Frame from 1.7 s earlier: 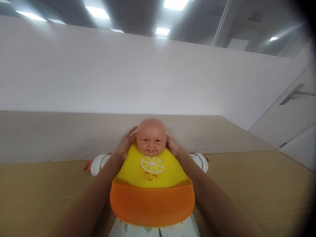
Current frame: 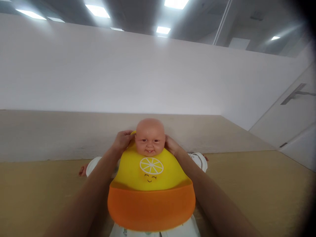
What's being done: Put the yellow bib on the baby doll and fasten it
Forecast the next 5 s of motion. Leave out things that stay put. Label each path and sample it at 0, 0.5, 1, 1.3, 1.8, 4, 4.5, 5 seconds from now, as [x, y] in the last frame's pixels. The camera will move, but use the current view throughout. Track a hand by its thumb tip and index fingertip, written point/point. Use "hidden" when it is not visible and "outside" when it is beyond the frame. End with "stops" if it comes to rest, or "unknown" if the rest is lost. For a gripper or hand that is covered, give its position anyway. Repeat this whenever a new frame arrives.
yellow bib with orange pocket: [151, 186] [152, 186] [155, 185] [158, 185] [161, 185] [156, 186] [146, 186] [147, 186]
baby doll in white pajamas: [152, 201] [152, 201] [155, 200] [157, 198] [159, 197] [156, 199] [147, 198] [148, 198]
left hand: [138, 137]/[136, 138] [139, 136]/[141, 137] [140, 136]/[140, 136] [141, 137]/[142, 137] [142, 134]/[141, 134] [141, 134]/[145, 133] [138, 139]/[138, 140] [132, 145]/[138, 141]

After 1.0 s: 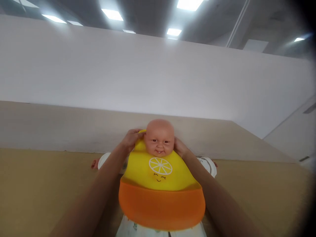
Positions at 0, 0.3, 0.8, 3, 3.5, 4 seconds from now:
yellow bib with orange pocket: [160, 185] [164, 185] [166, 185] [161, 186] [152, 185] [152, 185]
baby doll in white pajamas: [160, 199] [162, 198] [164, 197] [161, 199] [152, 196] [153, 196]
left hand: [147, 135]/[147, 135] [149, 136]/[149, 136] [149, 133]/[149, 133] [149, 133]/[153, 133] [146, 138]/[145, 139] [140, 143]/[146, 139]

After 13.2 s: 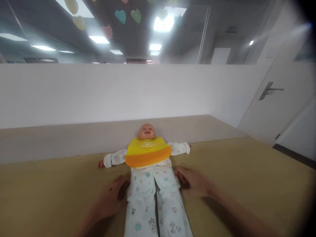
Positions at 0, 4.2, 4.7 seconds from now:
right hand: [182, 190]/[177, 180] [190, 144]/[192, 148] [189, 147]/[190, 147]

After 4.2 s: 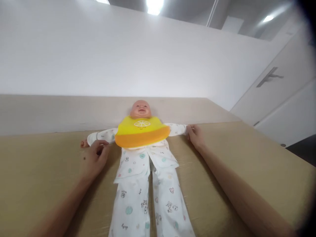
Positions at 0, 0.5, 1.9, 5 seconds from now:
right hand: [188, 125]/[189, 130] [186, 128]/[187, 129] [172, 141]/[170, 141] unknown

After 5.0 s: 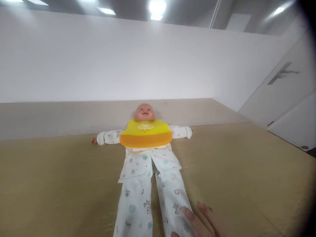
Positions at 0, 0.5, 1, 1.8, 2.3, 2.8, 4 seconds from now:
yellow bib with orange pocket: [146, 133] [146, 133] [146, 133] [146, 133] [146, 133] [146, 133] [151, 178]
baby doll in white pajamas: [148, 154] [148, 154] [148, 154] [148, 154] [148, 154] [148, 154] [154, 201]

